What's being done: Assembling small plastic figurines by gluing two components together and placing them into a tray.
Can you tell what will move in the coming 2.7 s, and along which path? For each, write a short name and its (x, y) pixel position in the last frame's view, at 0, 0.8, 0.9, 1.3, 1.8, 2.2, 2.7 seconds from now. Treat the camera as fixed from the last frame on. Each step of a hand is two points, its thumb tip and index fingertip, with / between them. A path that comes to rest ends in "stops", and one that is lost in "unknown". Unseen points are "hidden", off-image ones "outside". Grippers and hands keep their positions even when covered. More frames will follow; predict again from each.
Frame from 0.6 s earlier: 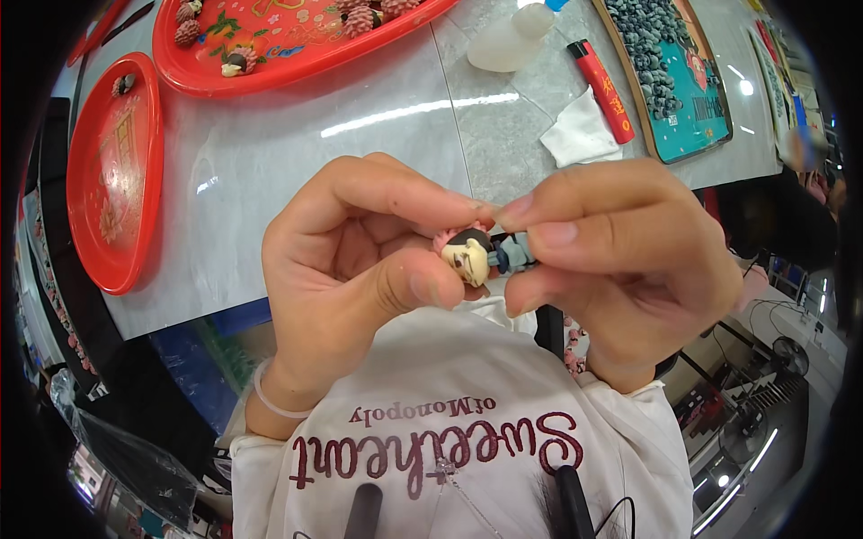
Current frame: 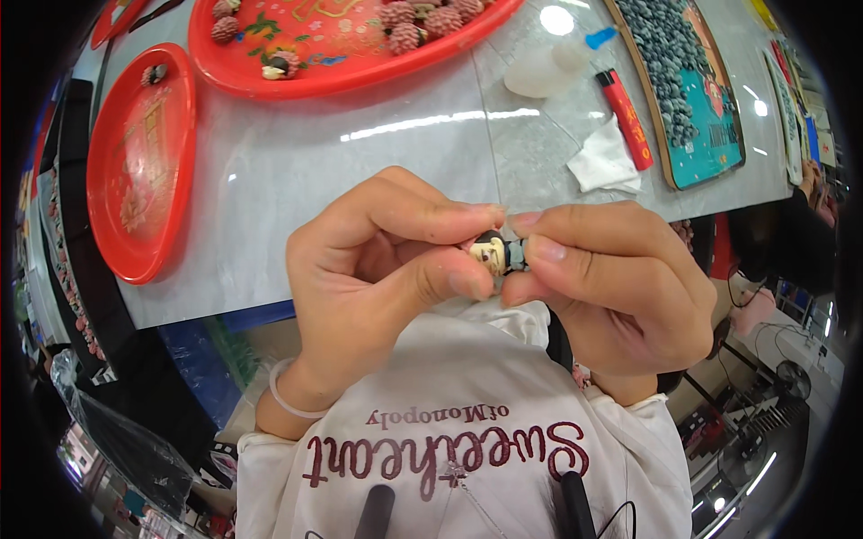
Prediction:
pink-headed figurine with grey-blue body: (498, 253) (125, 115) stops
pink, black and cream figurine head: hidden hidden hidden (440, 242) (455, 203) (467, 209) (468, 210)
clear glue bottle with blue needle tip: (549, 67) (549, 67) (549, 67) (594, 94) (685, 178) (664, 178) (634, 189)
left hand: (485, 287)/(467, 218) outside outside (469, 280)/(474, 225) (456, 224)/(469, 183) (475, 221)/(473, 176) (466, 220)/(469, 173)
right hand: (502, 296)/(541, 250) (672, 142)/(660, 114) (673, 133)/(670, 100) (606, 128)/(589, 73) (753, 222)/(706, 135) (738, 203)/(680, 133) (701, 239)/(677, 147)

